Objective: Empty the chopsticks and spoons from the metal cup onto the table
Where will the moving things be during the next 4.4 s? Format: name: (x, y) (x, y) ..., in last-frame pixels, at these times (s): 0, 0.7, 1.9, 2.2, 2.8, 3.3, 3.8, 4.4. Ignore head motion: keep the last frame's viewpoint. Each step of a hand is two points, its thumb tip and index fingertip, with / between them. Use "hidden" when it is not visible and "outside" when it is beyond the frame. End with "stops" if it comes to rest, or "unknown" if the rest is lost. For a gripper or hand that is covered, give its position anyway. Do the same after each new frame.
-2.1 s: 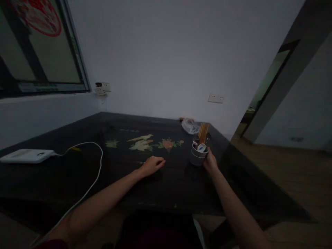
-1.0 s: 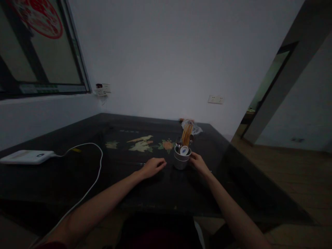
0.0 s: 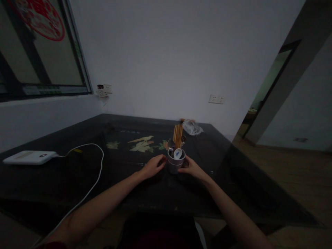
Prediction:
left hand: (166, 163)/(168, 162) (164, 152)/(165, 150) (176, 150)/(176, 145) (177, 150)/(177, 145) (176, 151)/(176, 144) (175, 151)/(175, 145) (177, 151)/(178, 149) (172, 144)/(174, 147)

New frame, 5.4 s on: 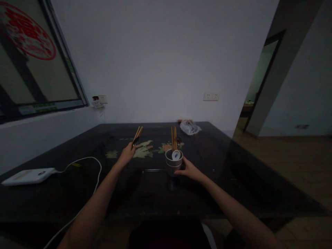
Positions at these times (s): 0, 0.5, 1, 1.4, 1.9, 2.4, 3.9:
bunch of chopsticks with metal spoon: (134, 142) (131, 150) (130, 154) (131, 155) (131, 156) (131, 158) (132, 159)
left hand: (136, 145)/(137, 145) (133, 153)/(133, 151) (134, 156)/(133, 152) (135, 157)/(133, 154) (135, 158)/(131, 158) (137, 158)/(135, 159) (135, 159)/(133, 159)

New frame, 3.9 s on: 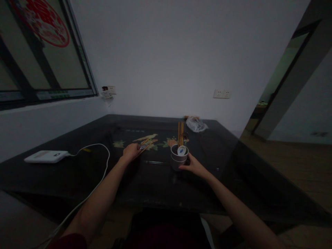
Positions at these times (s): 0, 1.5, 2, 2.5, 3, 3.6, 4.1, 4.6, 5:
bunch of chopsticks with white and metal spoons: (181, 141) (181, 141) (181, 141) (183, 141) (179, 142) (179, 142) (180, 142) (180, 138) (164, 124)
left hand: (140, 150)/(138, 151) (144, 142)/(143, 140) (182, 151)/(182, 141) (184, 150)/(187, 144) (183, 153)/(184, 151) (183, 153)/(184, 151) (183, 149)/(184, 149) (181, 140)/(185, 141) (166, 120)/(169, 124)

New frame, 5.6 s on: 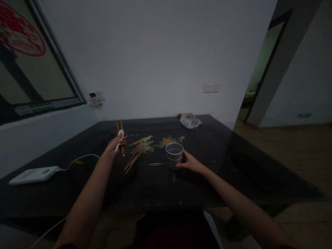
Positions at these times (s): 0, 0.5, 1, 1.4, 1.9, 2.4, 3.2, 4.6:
bunch of chopsticks with white and metal spoons: (120, 138) (122, 145) (127, 149) (125, 151) (125, 151) (126, 152) stops
left hand: (123, 134)/(126, 134) (125, 149)/(126, 145) (128, 151)/(127, 150) (128, 152)/(128, 145) (128, 153)/(129, 147) (129, 153)/(127, 148) (128, 151)/(124, 149) (129, 151)/(129, 150)

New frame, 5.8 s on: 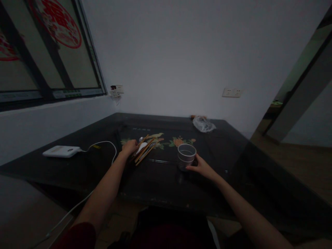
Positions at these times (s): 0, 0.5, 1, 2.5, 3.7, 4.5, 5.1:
metal cup: (186, 157) (186, 157) (186, 157) (169, 138) (128, 136) stops
left hand: (138, 146)/(137, 146) (139, 146)/(138, 146) (140, 144)/(138, 145) (172, 147)/(167, 136) (133, 140)/(125, 136) (133, 136)/(114, 126) (181, 160)/(180, 159)
right hand: (186, 168)/(186, 151) (186, 168)/(186, 151) (186, 168)/(186, 151) (186, 167)/(186, 151) (187, 167)/(184, 163) (187, 167)/(184, 163) (190, 163)/(187, 162)

